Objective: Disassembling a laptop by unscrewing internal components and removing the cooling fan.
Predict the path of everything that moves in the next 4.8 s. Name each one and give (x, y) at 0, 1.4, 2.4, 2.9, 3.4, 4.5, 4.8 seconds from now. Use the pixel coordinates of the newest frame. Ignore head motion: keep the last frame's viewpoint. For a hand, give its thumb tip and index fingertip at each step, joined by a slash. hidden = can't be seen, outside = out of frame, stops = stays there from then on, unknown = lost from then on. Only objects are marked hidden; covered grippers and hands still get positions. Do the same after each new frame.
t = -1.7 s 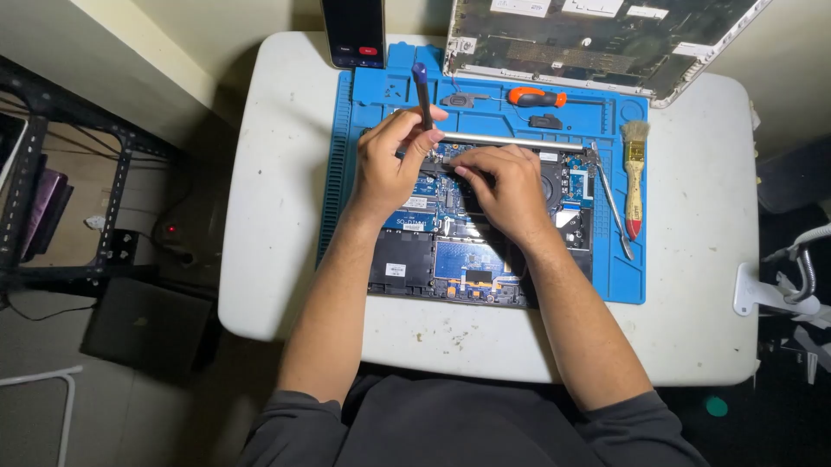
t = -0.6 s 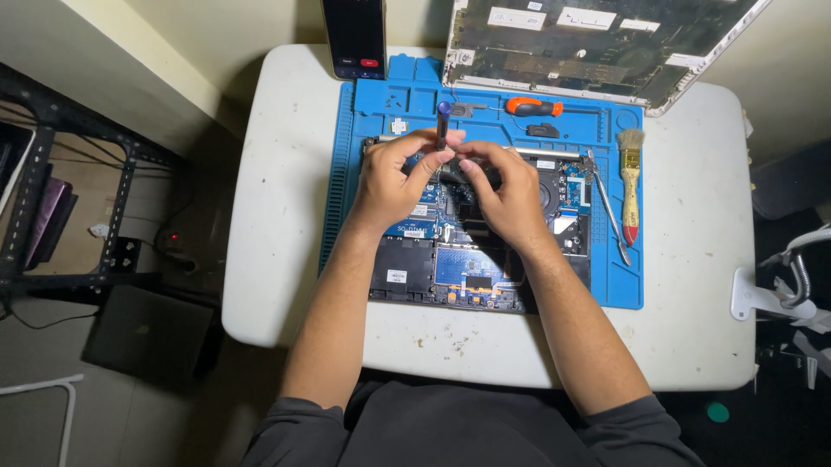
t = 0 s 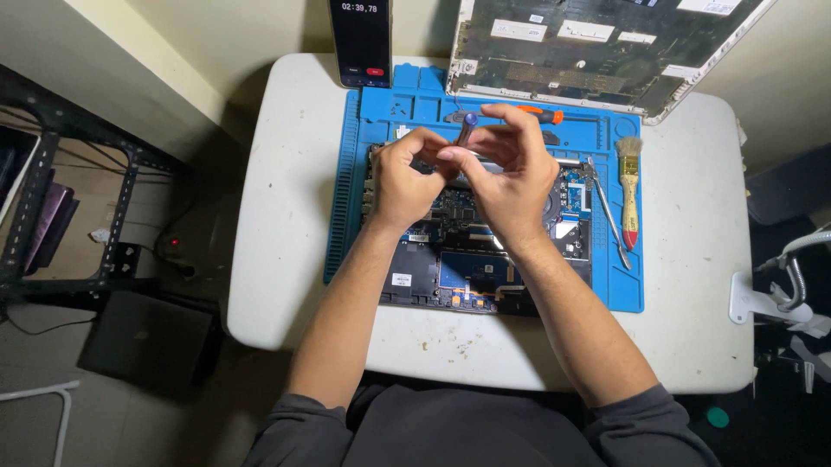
black precision screwdriver with blue cap: (464, 137) (461, 136) (455, 136) (388, 127) (410, 137) (438, 147) (443, 150)
left hand: (462, 156)/(453, 154) (442, 164)/(450, 127) (456, 162)/(449, 127) (417, 125)/(406, 126) (426, 127)/(421, 128) (453, 141)/(452, 151) (462, 147)/(461, 158)
right hand: (446, 144)/(487, 106) (457, 156)/(456, 109) (479, 141)/(487, 117) (488, 181)/(486, 164) (496, 175)/(493, 166) (488, 184)/(488, 181) (487, 185)/(488, 180)

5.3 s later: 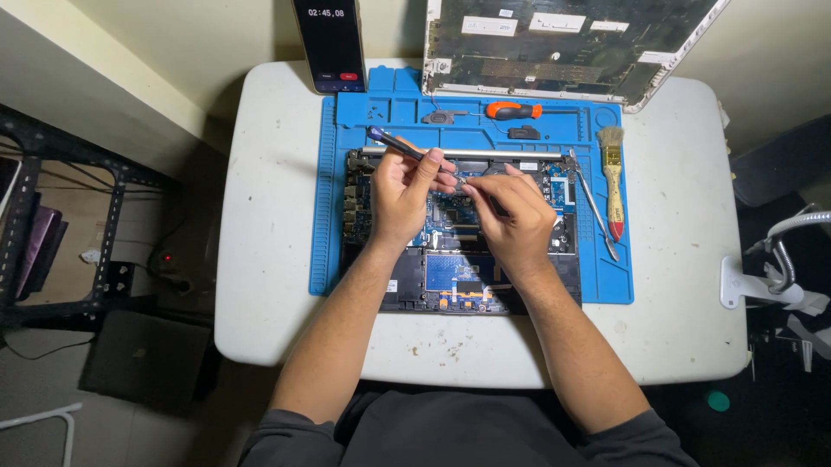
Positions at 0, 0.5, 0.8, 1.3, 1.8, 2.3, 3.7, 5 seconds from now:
black precision screwdriver with blue cap: (418, 156) (338, 129) (345, 132) (354, 132) (363, 145) (352, 146) (359, 146) (361, 138)
left hand: (435, 151)/(436, 162) (345, 125)/(351, 129) (355, 138)/(363, 147) (364, 139)/(369, 147) (372, 150)/(388, 143) (371, 150)/(370, 147) (383, 156)/(366, 145) (392, 150)/(360, 139)
right hand: (464, 184)/(465, 181) (453, 200)/(456, 187) (443, 218)/(446, 188) (441, 218)/(447, 190) (443, 219)/(448, 191) (438, 220)/(444, 193) (363, 197)/(383, 154) (411, 196)/(389, 158)

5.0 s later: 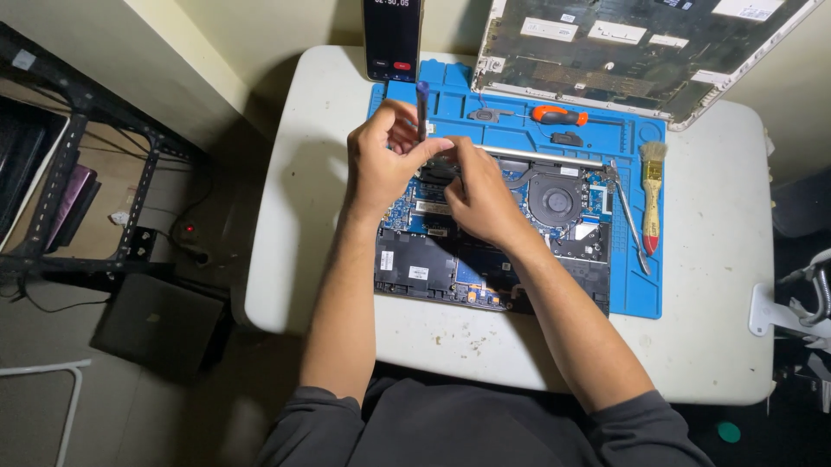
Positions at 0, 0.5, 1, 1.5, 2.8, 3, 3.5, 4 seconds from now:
black precision screwdriver with blue cap: (422, 123) (373, 114) (431, 141) (451, 138) (476, 150) stops
left hand: (450, 138)/(421, 124) (403, 102)/(394, 117) (429, 113)/(435, 131) (433, 117)/(452, 128) (468, 139)/(484, 150) (475, 143)/(490, 154) stops
right hand: (457, 187)/(440, 148) (505, 195)/(506, 174) (497, 199)/(508, 183) (525, 182)/(526, 179) (530, 185)/(531, 184) (529, 185)/(529, 185) (525, 185)/(526, 184) (517, 188)/(520, 187)

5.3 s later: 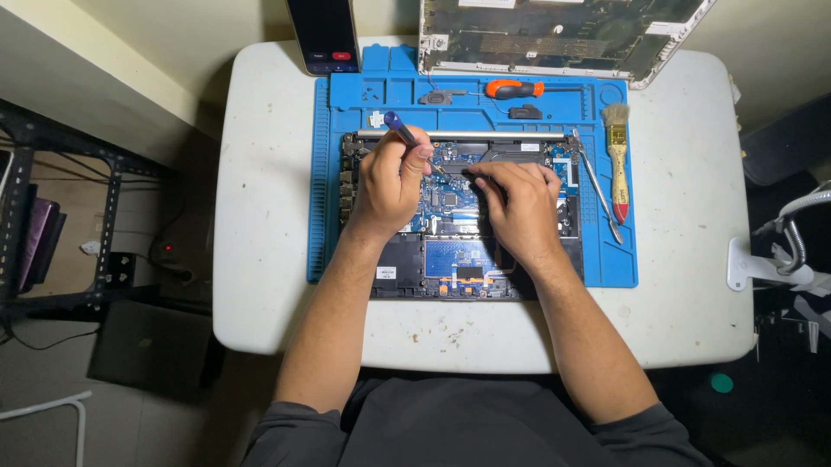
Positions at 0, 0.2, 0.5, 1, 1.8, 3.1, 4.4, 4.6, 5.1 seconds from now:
black precision screwdriver with blue cap: (415, 147) (415, 146) (445, 139) (474, 138) (461, 130) (459, 130) (401, 133) (404, 132) (423, 139)
left hand: (420, 145)/(431, 152) (420, 144)/(429, 152) (459, 148)/(469, 148) (476, 146)/(485, 137) (481, 144)/(483, 122) (475, 145)/(464, 134) (379, 117)/(388, 118) (384, 120)/(390, 118) (426, 134)/(429, 135)
right hand: (479, 181)/(471, 171) (479, 182)/(471, 172) (471, 182)/(465, 172) (469, 179)/(464, 168) (454, 175)/(477, 137) (469, 184)/(458, 136) (489, 164)/(489, 160) (502, 158)/(505, 154) (489, 167)/(490, 165)

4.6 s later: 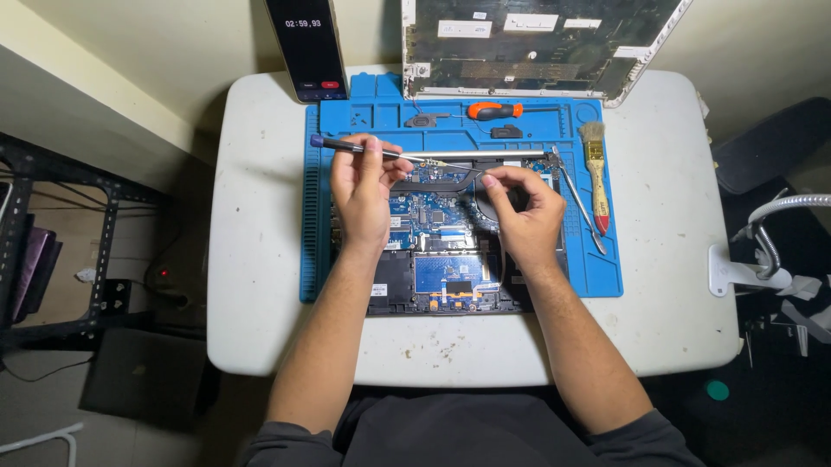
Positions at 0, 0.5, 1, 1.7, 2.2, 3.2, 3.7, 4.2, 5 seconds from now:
black precision screwdriver with blue cap: (390, 154) (408, 161) (413, 166) (411, 162) (407, 148) (445, 134) (469, 124) (464, 126) (477, 118)
left hand: (370, 144)/(377, 142) (410, 156)/(414, 157) (423, 162)/(424, 164) (412, 156)/(416, 158) (414, 146)/(418, 148) (457, 132)/(456, 133) (477, 130)/(484, 125) (487, 127)/(454, 134) (486, 132)/(477, 118)
right hand: (484, 177)/(486, 173) (472, 185)/(473, 183) (469, 188)/(469, 185) (463, 191)/(466, 185) (485, 184)/(479, 170) (482, 194)/(461, 174) (532, 156)/(517, 139) (447, 178)/(464, 153) (448, 179)/(471, 132)

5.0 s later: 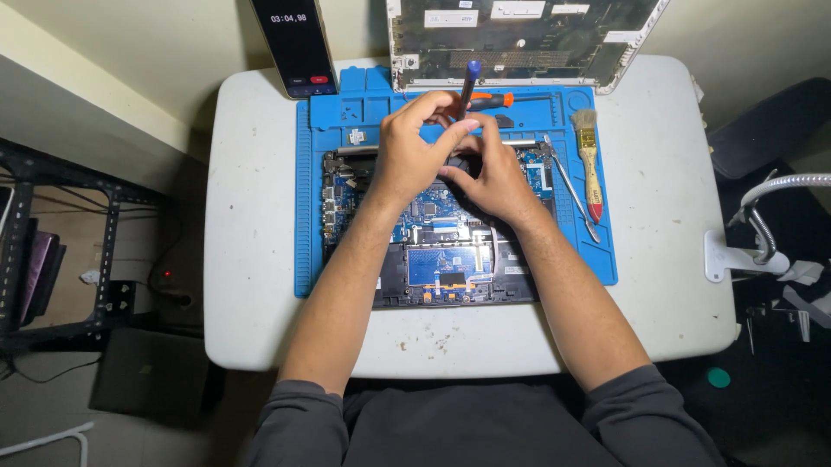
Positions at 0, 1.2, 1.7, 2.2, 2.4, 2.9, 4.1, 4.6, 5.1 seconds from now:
black precision screwdriver with blue cap: (464, 106) (451, 108) (434, 118) (376, 115) (384, 120) (381, 127) (391, 136) stops
left hand: (473, 120)/(464, 107) (468, 127)/(452, 115) (445, 124)/(460, 114) (356, 96)/(355, 105) (369, 101)/(370, 108) (377, 104)/(372, 118) (404, 113)/(393, 126) (411, 117)/(398, 132) (412, 117)/(400, 135)
right hand: (439, 170)/(460, 121) (440, 162)/(454, 124) (447, 159)/(449, 126) (461, 149)/(470, 126) (461, 147)/(468, 135) (470, 140)/(471, 137) (445, 164)/(446, 163) stops

